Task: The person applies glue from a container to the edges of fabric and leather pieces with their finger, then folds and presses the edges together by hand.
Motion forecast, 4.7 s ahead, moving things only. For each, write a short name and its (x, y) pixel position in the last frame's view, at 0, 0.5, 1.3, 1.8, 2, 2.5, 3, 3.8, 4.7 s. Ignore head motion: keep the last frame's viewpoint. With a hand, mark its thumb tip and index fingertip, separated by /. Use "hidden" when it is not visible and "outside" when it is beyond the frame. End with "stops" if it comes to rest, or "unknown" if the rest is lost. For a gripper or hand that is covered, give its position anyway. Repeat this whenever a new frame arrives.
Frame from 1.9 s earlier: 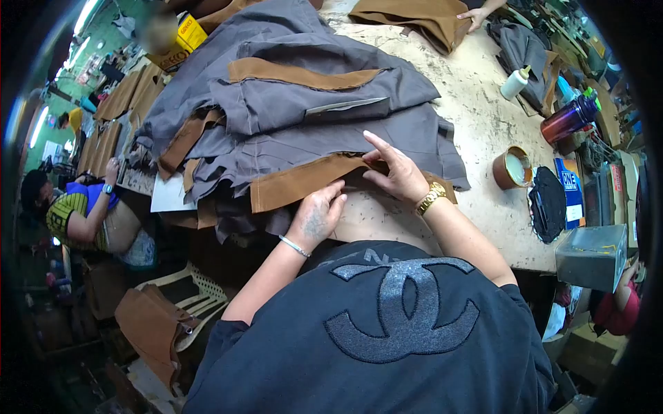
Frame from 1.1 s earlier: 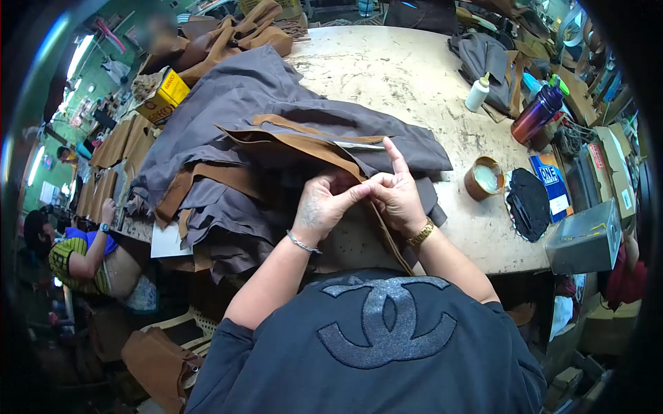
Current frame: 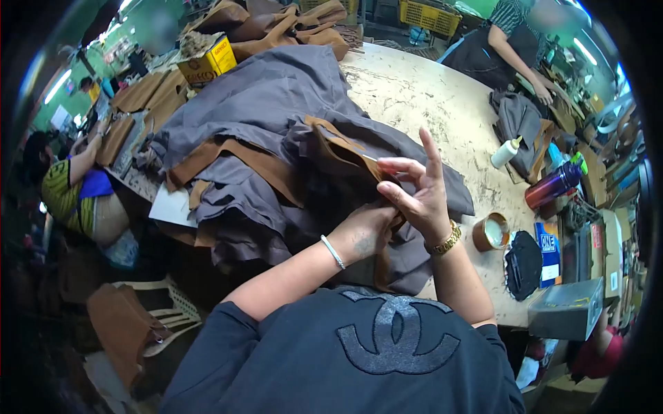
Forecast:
grey fabric bag lining with brown leather trim: (375, 184) (373, 179) (388, 165) (384, 181) (394, 181) (364, 194) (383, 153) (385, 138) (404, 163)
left hand: (389, 227)/(397, 216) (387, 167)/(373, 162) (370, 110)/(361, 130) (372, 185)/(372, 177) (318, 212)/(327, 187) (377, 231)/(379, 231) (319, 73)/(341, 82) (354, 136)/(390, 111) (402, 206)/(411, 207)
right hand: (379, 189)/(422, 129) (378, 158)/(391, 122) (409, 211)/(448, 168) (442, 189)/(479, 152) (483, 177)/(513, 159) (437, 184)/(471, 132) (466, 228)/(495, 221) (431, 37)/(473, 33) (502, 229)/(496, 235)

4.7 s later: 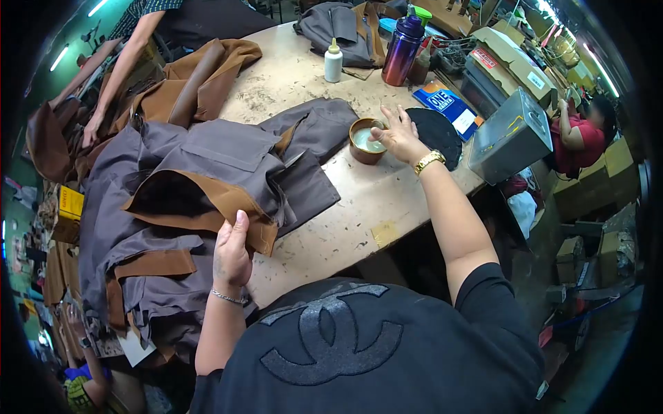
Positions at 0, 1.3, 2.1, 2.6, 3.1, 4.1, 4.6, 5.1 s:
grey fabric bag lining with brown leather trim: (212, 176) (213, 178) (223, 176) (226, 172) (233, 171) (239, 173) (219, 177) (191, 135)
left hand: (240, 211)/(254, 201) (258, 192)/(271, 187) (254, 191)/(276, 181) (249, 185)/(274, 176) (253, 185)/(279, 173) (254, 182)/(286, 166) (282, 219)/(292, 192) (151, 129)/(157, 107)
right hand: (370, 132)/(375, 139) (397, 162)/(399, 140) (333, 193)/(295, 197) (334, 215)/(298, 199) (343, 242)/(300, 218) (359, 268)/(313, 228) (303, 187)/(318, 121) (359, 69)/(352, 62)

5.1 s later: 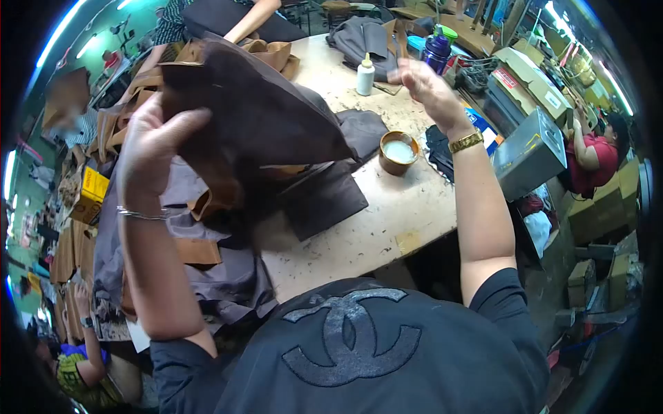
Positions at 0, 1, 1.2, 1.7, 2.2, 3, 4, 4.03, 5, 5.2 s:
grey fabric bag lining with brown leather trim: (249, 124) (338, 125) (345, 140) (359, 145) (355, 144) (362, 146) (271, 111) (253, 113) (268, 162) (288, 179)
left hand: (212, 112)/(217, 93) (340, 111)/(343, 99) (353, 121)/(359, 106) (361, 138)/(365, 114) (367, 155)/(363, 122) (357, 144)/(366, 117) (258, 81)/(243, 26) (231, 85)/(217, 28) (320, 204)/(318, 220) (279, 177)/(301, 187)
right hand: (398, 84)/(390, 77) (463, 106)/(439, 80) (451, 115)/(388, 89) (413, 135)/(376, 98) (389, 157)/(373, 101) (427, 155)/(378, 105) (314, 74)/(373, 12) (300, 63)/outside (181, 62)/(194, 5) (345, 101)/(322, 52)

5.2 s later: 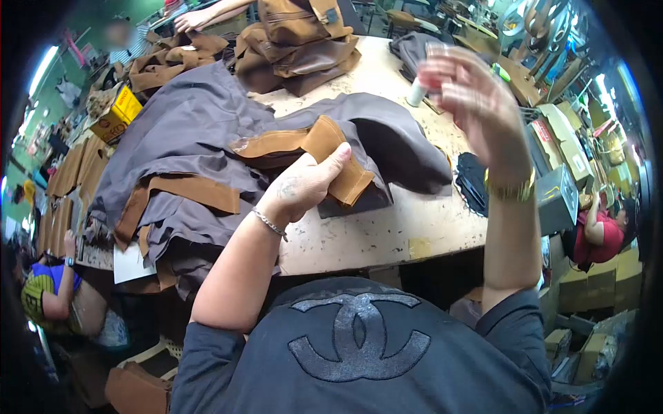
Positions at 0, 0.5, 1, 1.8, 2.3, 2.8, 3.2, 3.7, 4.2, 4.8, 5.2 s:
grey fabric bag lining with brown leather trim: (352, 145) (371, 147) (363, 143) (349, 119) (402, 137) (406, 142) (410, 146) (400, 138) (409, 140) (415, 137) (415, 138)
left hand: (347, 139)/(358, 157) (376, 165)/(376, 195) (370, 164)/(383, 178) (208, 72)/(269, 64) (367, 91)/(387, 103) (386, 98)/(406, 113) (387, 102)/(416, 119) (381, 96)/(421, 116) (388, 100)/(430, 119) (391, 97)/(435, 113) (385, 100)/(434, 113)
right hand: (436, 94)/(424, 50) (389, 242)/(389, 190) (396, 219)/(385, 189) (444, 155)/(444, 158) (447, 178)/(455, 177) (500, 153)/(483, 147) (496, 166)/(437, 129) (451, 203)/(419, 145) (440, 193)/(428, 127) (454, 231)/(433, 151) (450, 220)/(434, 146)

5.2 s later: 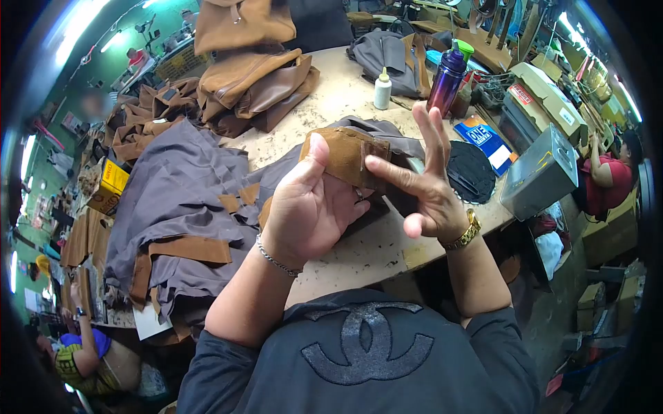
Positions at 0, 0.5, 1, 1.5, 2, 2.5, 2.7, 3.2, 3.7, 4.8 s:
grey fabric bag lining with brown leather trim: (350, 166) (359, 163) (362, 165) (285, 155) (303, 122) (279, 93) (269, 78) (283, 75) (288, 82) (317, 105)
left hand: (307, 138)/(365, 131) (302, 135)/(361, 128) (306, 151)/(364, 134) (238, 140)/(223, 108) (148, 64)/(167, 38) (177, 44)/(174, 35) (192, 42)/(175, 40) (215, 36)/(205, 44) (224, 41)/(221, 45) (283, 95)/(279, 66)
right hand: (404, 244)/(376, 166) (445, 247)/(395, 166) (444, 197)/(487, 124) (242, 29)/outside (414, 32)/(414, 9) (410, 168)/(414, 168) (419, 166)/(424, 164) (433, 183)/(439, 162) (479, 117)/(491, 96) (321, 56)/(272, 27)

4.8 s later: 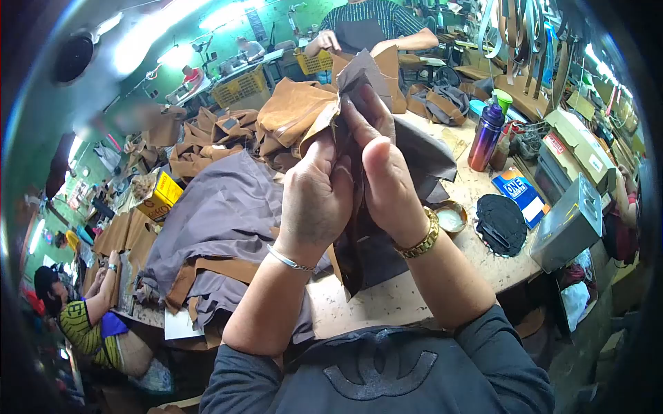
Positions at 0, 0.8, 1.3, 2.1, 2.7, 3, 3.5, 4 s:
grey fabric bag lining with brown leather trim: (373, 171) (381, 179) (387, 178) (530, 279) hidden hidden (548, 374) (548, 365)
left hand: (346, 160)/(344, 133) (352, 169)/(355, 160) (358, 177)/(359, 167) (455, 195)/(468, 133) (520, 413)/(548, 390) outside (513, 383)/(517, 378) (519, 387)/(521, 384)
right hand: (382, 150)/(340, 101) (392, 198)/(367, 118) (425, 207)/(378, 115) unknown

